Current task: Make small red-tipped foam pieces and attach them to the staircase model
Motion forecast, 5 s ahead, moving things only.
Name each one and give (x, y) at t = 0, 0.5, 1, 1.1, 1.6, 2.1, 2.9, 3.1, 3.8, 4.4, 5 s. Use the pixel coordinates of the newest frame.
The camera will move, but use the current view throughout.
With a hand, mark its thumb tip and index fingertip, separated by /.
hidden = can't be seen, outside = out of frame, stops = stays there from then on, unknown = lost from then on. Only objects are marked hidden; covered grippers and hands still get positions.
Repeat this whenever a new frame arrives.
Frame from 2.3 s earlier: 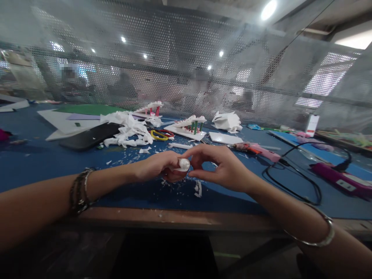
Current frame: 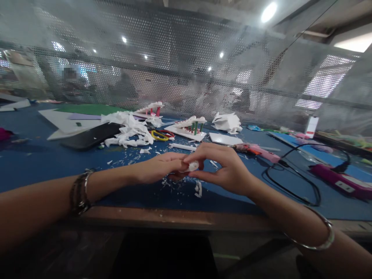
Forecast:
left hand: (192, 168)/(188, 173) (195, 167)/(184, 176) (194, 166)/(184, 174) (194, 165)/(184, 172) (192, 163)/(184, 172) (191, 162)/(186, 172) (191, 169)/(181, 180) (189, 171)/(180, 181) (191, 170)/(183, 181) (196, 172)/(197, 177) (199, 171)/(189, 178)
right hand: (188, 177)/(185, 164) (190, 172)/(186, 163) (191, 173)/(189, 165) (190, 175)/(188, 157) (190, 171)/(190, 159) (189, 167)/(191, 166) (185, 181)/(193, 170) (186, 180)/(198, 175) (186, 170)/(197, 173) (187, 169)/(200, 168) (185, 177)/(195, 168)

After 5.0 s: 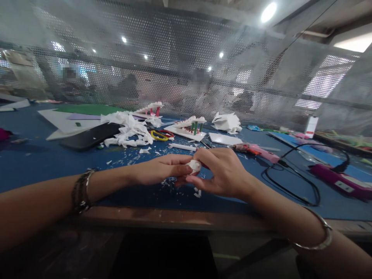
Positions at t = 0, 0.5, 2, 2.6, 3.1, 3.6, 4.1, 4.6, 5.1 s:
rolled white foam piece: (194, 166) (191, 170) (189, 152) (186, 155) (185, 153) (185, 153) (178, 137) (177, 134) (180, 136)
yellow and red handled scissors: (162, 136) (162, 136) (162, 136) (162, 136) (153, 131) (167, 107) (208, 128) (200, 152) (201, 156)
left hand: (199, 171)/(189, 178) (187, 176)/(182, 176) (190, 156)/(177, 167) (192, 151)/(177, 165) (189, 148)/(187, 163) (189, 151)/(186, 160) (177, 143)/(173, 146) (175, 138)/(176, 144) (179, 139)/(179, 147)
right hand: (185, 177)/(194, 168) (187, 175)/(188, 176) (187, 147)/(189, 150) (158, 129)/(159, 125) (155, 133)/(156, 130) (163, 108)/(168, 117) (196, 141)/(204, 137) (196, 160)/(202, 148) (193, 160)/(203, 150)

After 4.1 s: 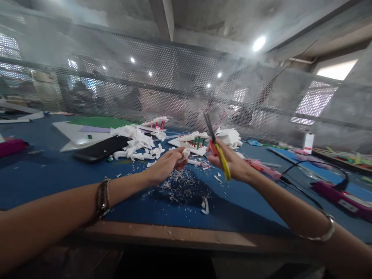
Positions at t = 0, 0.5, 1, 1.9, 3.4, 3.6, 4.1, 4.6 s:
rolled white foam piece: (185, 153) (185, 150) (188, 152) (187, 151) (192, 157) (193, 156) (194, 160) (193, 159)
yellow and red handled scissors: (216, 146) (207, 168) (208, 172) stops
left hand: (184, 158)/(182, 161) (183, 154)/(184, 159) (187, 154)/(186, 162) (188, 153)/(186, 160) (192, 163)/(188, 173) (193, 160)/(191, 169) (194, 165)/(189, 175) (193, 163)/(191, 171)
right hand: (203, 156)/(209, 153) (201, 175)/(207, 163) (199, 175)/(208, 165) (198, 174)/(209, 180) (191, 179)/(206, 179) (193, 177)/(207, 178) (189, 187)/(201, 174) (191, 176)/(207, 178)

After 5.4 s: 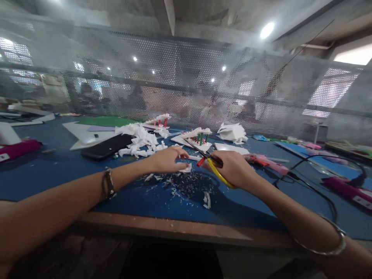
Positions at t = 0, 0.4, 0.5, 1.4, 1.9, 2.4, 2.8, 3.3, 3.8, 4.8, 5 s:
yellow and red handled scissors: (209, 160) (205, 148) (199, 138) (171, 146) stops
tiny white foam nub: hidden (155, 149) (157, 149) (177, 141) (198, 154) (196, 159) (197, 161) (209, 148) (201, 155) (197, 158) (196, 153)
left hand: (187, 163)/(186, 158) (152, 150)/(157, 148) (153, 151)/(157, 151) (177, 145)/(180, 146) (198, 159)/(200, 160) (195, 163)/(197, 162) (199, 163)/(196, 165) (195, 144)/(193, 163) (201, 156)/(201, 164) (200, 160)/(199, 164) (198, 155)/(196, 159)
right hand: (204, 164)/(218, 168) (204, 152)/(213, 156) (201, 143)/(208, 146) (180, 140)/(177, 133) (195, 160)/(191, 154) (195, 162)/(197, 163) (195, 167)/(192, 158) (210, 145)/(201, 149) (199, 158)/(197, 158) (198, 162)/(194, 159) (201, 154)/(198, 146)

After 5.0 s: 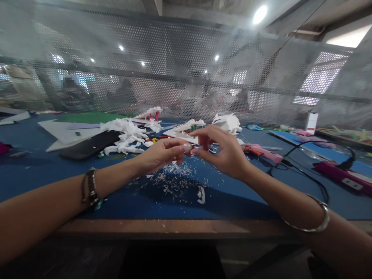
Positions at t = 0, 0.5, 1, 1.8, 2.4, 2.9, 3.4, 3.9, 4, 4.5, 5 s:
tiny white foam nub: (188, 147) (186, 146) (188, 170) (184, 170) (183, 168) (183, 166) (182, 151) (185, 146) stops
white marker with red cap: hidden hidden (195, 133) (220, 148) (203, 137) (234, 126) (233, 131) (226, 144) (227, 144) (227, 146) (230, 145)
left hand: (190, 148)/(189, 153) (188, 150)/(190, 154) (189, 174)/(191, 173) (192, 163)/(183, 162) (190, 167)/(183, 167) (185, 171)/(185, 167) (185, 154)/(186, 151) (187, 151)/(188, 144) stops
right hand: (194, 148)/(190, 139) (196, 153)/(189, 152) (204, 148)/(203, 147) (190, 147)/(192, 153) (201, 144)/(196, 139) (224, 114)/(207, 122) (216, 123)/(209, 138) (204, 139)/(197, 144) stops

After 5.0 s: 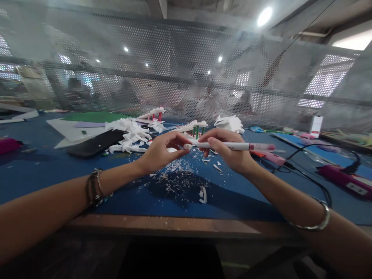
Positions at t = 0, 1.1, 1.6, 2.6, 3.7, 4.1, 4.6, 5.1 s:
white marker with red cap: (232, 146) (231, 148) (232, 149) (234, 151) (234, 154) (235, 152) (238, 152) (232, 160)
left hand: (192, 151)/(189, 145) (191, 152)/(188, 147) (192, 150)/(187, 144) (189, 147)/(188, 141) (186, 139)/(187, 141) (186, 140)/(187, 142) (189, 141)/(184, 146) (189, 138)/(185, 146)
right hand: (206, 140)/(199, 145) (205, 142)/(198, 146) (205, 142)/(197, 146) (203, 143)/(197, 144) (202, 150)/(194, 149) (203, 146)/(197, 146) (204, 144)/(195, 146) (200, 150)/(192, 147)

